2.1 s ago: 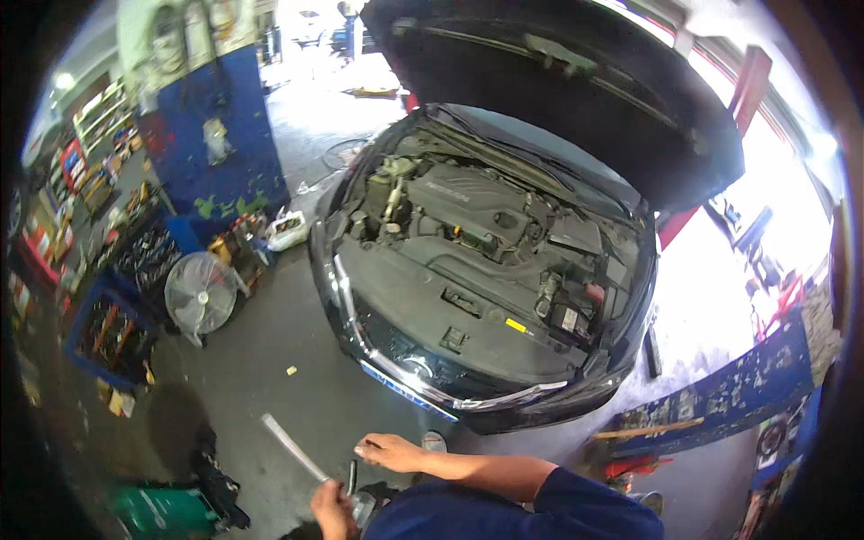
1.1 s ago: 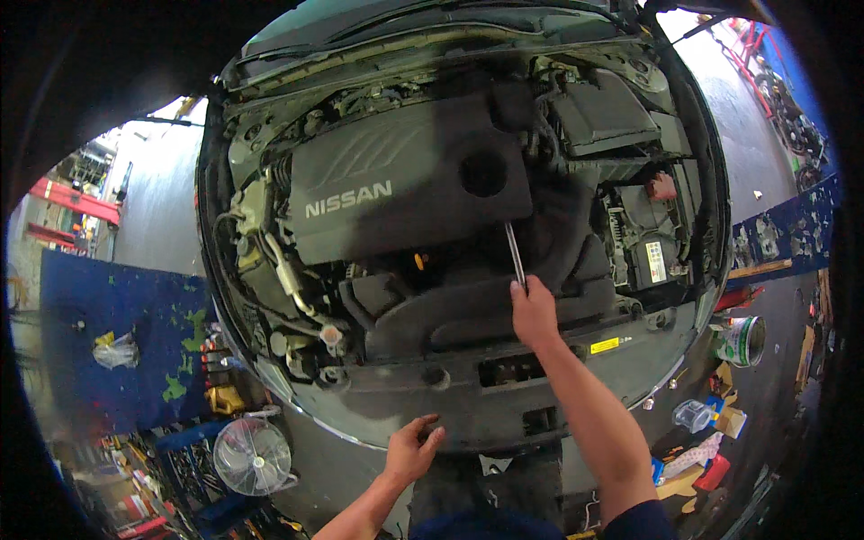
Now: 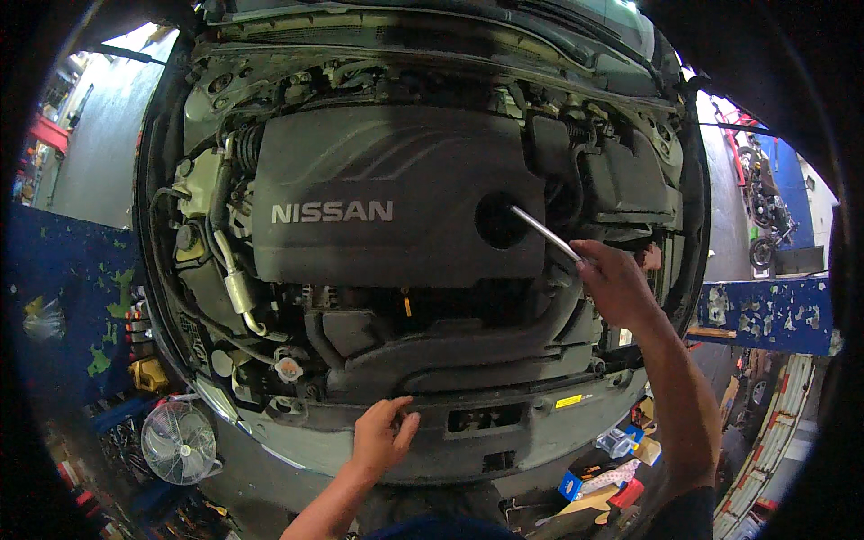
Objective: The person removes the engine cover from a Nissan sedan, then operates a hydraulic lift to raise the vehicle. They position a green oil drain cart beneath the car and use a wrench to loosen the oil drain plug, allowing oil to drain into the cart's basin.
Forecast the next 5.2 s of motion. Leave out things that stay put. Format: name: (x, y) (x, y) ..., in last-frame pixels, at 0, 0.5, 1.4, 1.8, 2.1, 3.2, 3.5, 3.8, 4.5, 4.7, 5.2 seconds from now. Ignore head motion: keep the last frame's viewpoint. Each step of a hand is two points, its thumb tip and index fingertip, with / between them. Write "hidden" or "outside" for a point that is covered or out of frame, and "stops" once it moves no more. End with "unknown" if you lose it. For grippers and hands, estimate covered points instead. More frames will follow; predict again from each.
long metal socket wrench: (549, 236) (541, 239) (555, 241) (531, 253) (527, 254) (547, 250) (545, 277) (512, 284) (515, 291) (523, 293) (514, 295)
left hand: (417, 417)/(409, 400) (423, 421)/(418, 404) (500, 399)/(494, 378) (476, 409)/(471, 388) (459, 415)/(454, 393) (435, 424)/(428, 402) (464, 387)/(459, 362) (470, 370)/(470, 344) (529, 301)/(530, 279) (545, 285)/(530, 282) (538, 284)/(518, 285)
right hand: (584, 266)/(577, 249) (569, 265)/(564, 248) (581, 298)/(580, 274) (558, 292)/(553, 270) (549, 294)/(546, 276) (564, 304)/(563, 285) (561, 328)/(560, 304) (514, 308)/(516, 285) (531, 285)/(519, 294) (537, 298)/(546, 284) (495, 297)/(527, 261)

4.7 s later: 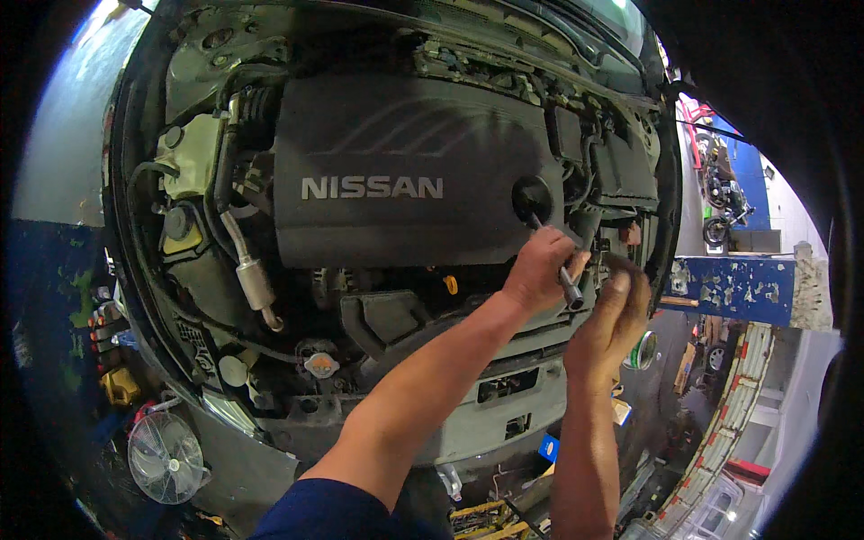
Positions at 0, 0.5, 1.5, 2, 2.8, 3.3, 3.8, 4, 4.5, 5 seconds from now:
long metal socket wrench: (559, 267) (552, 269) (548, 265) (553, 273) (564, 331) (582, 281) (559, 242) (558, 241) (549, 241) (549, 241)
black oil filler cap: (531, 201) (531, 201) (531, 201) (532, 204) (510, 197) (509, 195) (517, 203) stops
left hand: (577, 260)/(566, 258) (572, 259)/(557, 261) (570, 269)/(554, 270) (515, 209)/(521, 200) (499, 205)/(489, 193) (502, 208)/(493, 191) (508, 204)/(504, 200) (511, 203)/(507, 201) (511, 202)/(509, 201) (513, 197)/(513, 195)
right hand: (613, 274)/(602, 262) (617, 275)/(617, 245) (573, 279)/(573, 273) (557, 326)/(562, 306) (573, 391)/(573, 370) (570, 331)/(580, 307) (541, 279)/(542, 272) (548, 285)/(544, 281) (529, 275)/(526, 276) (522, 276)/(519, 279)

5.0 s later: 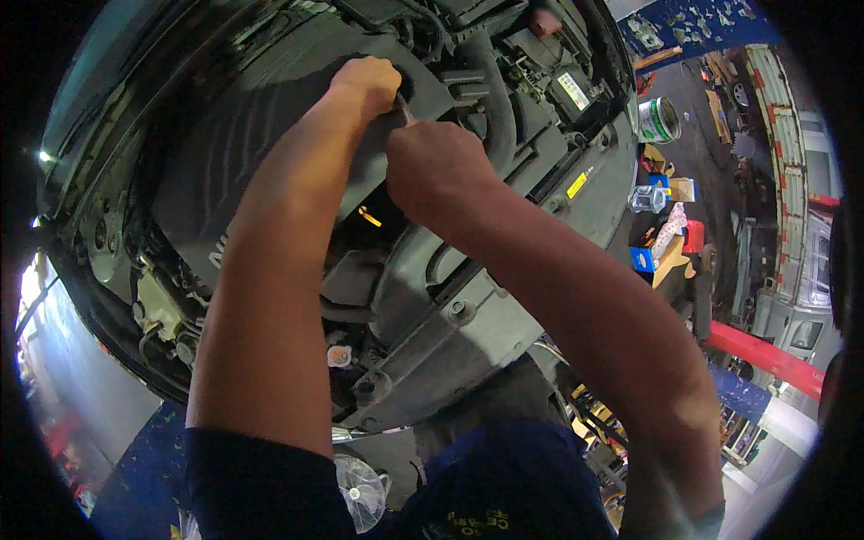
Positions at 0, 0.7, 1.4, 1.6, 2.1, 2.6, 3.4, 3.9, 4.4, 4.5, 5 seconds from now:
long metal socket wrench: (408, 115) (544, 187) (593, 253) (601, 258) (609, 290) (612, 346) (645, 450) hidden hidden hidden hidden
left hand: (375, 96)/(379, 91) (364, 90)/(359, 92) (346, 98)/(356, 90) (335, 115)/(336, 110) (304, 90)/(298, 86) (445, 228)/(434, 218) (513, 339)/(504, 332) (584, 386)/(577, 377) unknown
right hand: (407, 170)/(412, 172) (572, 243)/(567, 207) (610, 297)/(605, 275) (616, 302)/(611, 281) (616, 322)/(611, 302) (606, 367)/(605, 357) (637, 450)/(635, 453) (644, 434)/(644, 439) (665, 387)/(671, 387) (666, 372)/(673, 370) (715, 320)/(709, 303)

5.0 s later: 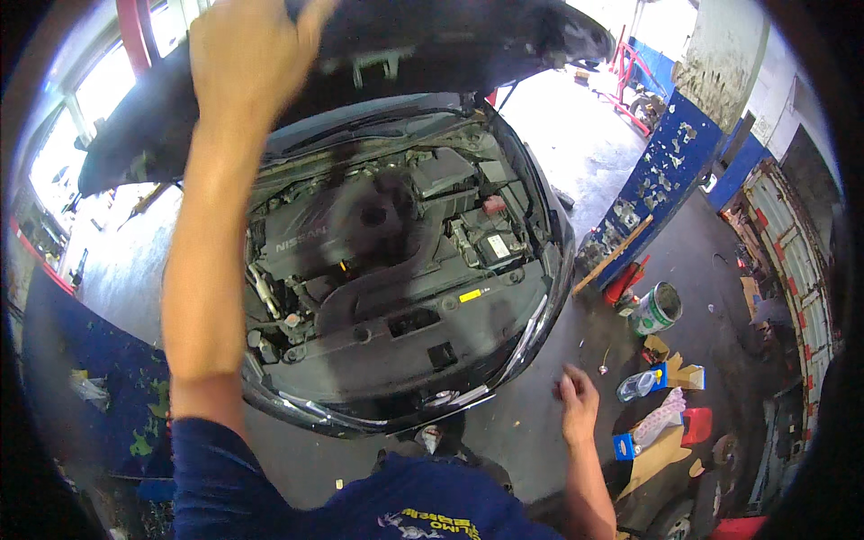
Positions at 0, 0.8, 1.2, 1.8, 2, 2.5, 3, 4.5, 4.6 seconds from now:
black car hood: (358, 61) (399, 253) (393, 243) (408, 247) (423, 252) (443, 222) (443, 222) hidden hidden
left hand: (328, 18)/outside (412, 411)/(393, 381) (417, 425)/(400, 391) (408, 386)/(405, 399) (411, 382)/(412, 398) (454, 397)/(453, 403) (595, 306)/(584, 305) (544, 108)/(539, 111) (541, 104)/(536, 108)
right hand: (567, 382)/(566, 373) (498, 329)/(478, 334) (466, 352)/(459, 356) (467, 347)/(469, 360) (495, 365)/(498, 377) (604, 464)/(598, 472) (625, 392)/(622, 400) (590, 179)/(590, 182) (588, 175)/(588, 178)

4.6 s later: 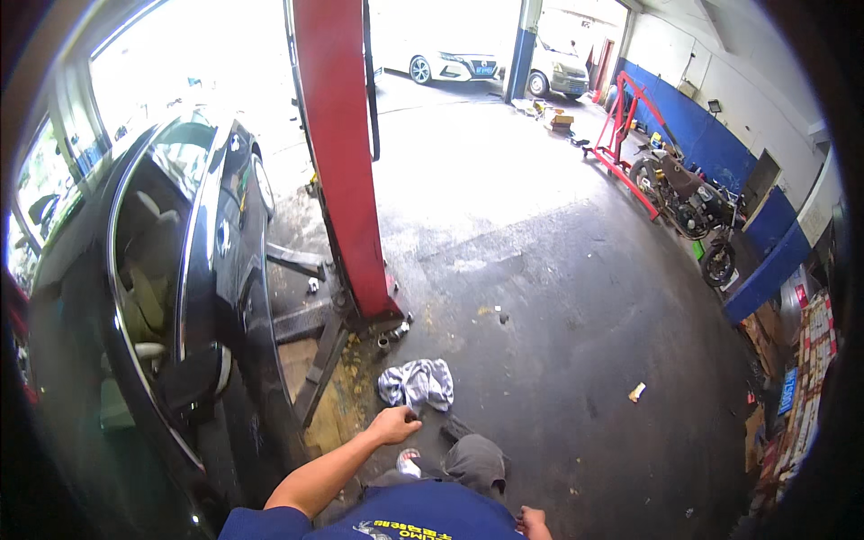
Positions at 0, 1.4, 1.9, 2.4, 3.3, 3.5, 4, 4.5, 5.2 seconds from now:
left hand: (421, 425)/(413, 418) (338, 166)/(325, 174) (347, 164)/(339, 176) (382, 192)/(382, 206) (434, 225)/(440, 230) (439, 220)/(445, 226) (462, 223)/(466, 227) (432, 211)/(433, 216) (435, 206)/(437, 212)
right hand: (521, 507)/(520, 511) (338, 87)/(337, 94) (321, 87)/(318, 92) stops

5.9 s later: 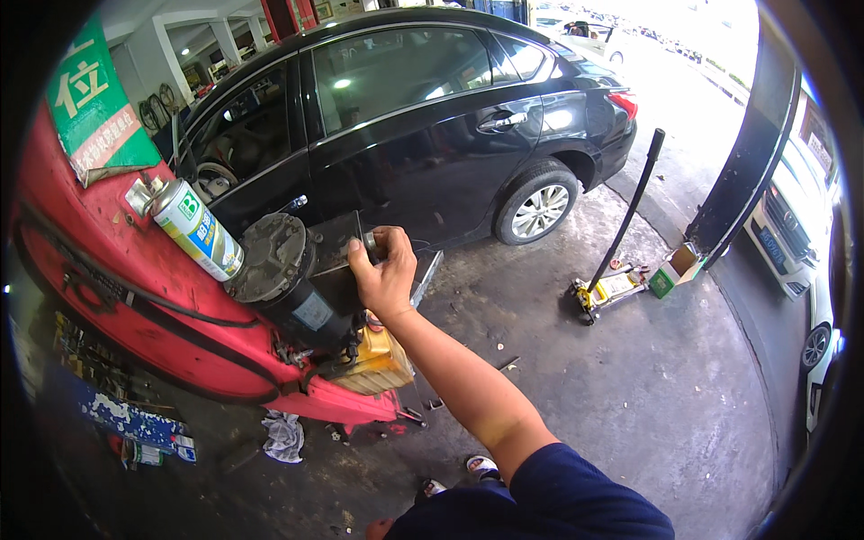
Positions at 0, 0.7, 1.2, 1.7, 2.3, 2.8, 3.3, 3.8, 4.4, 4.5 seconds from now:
left hand: (389, 514)/(388, 513) (391, 514)/(390, 513) (393, 517)/(390, 515) (399, 512)/(397, 518) (409, 510)/(408, 516) (410, 506)/(408, 516) (420, 507)/(415, 516) (426, 512)/(426, 519) (413, 522)/(408, 520) (413, 523)/(407, 521)
right hand: (357, 243)/(375, 239) (358, 242)/(375, 238) (357, 244)/(376, 242) (369, 238)/(378, 237) (382, 229)/(387, 232) (387, 226)/(393, 232) (390, 224)/(395, 230) stops

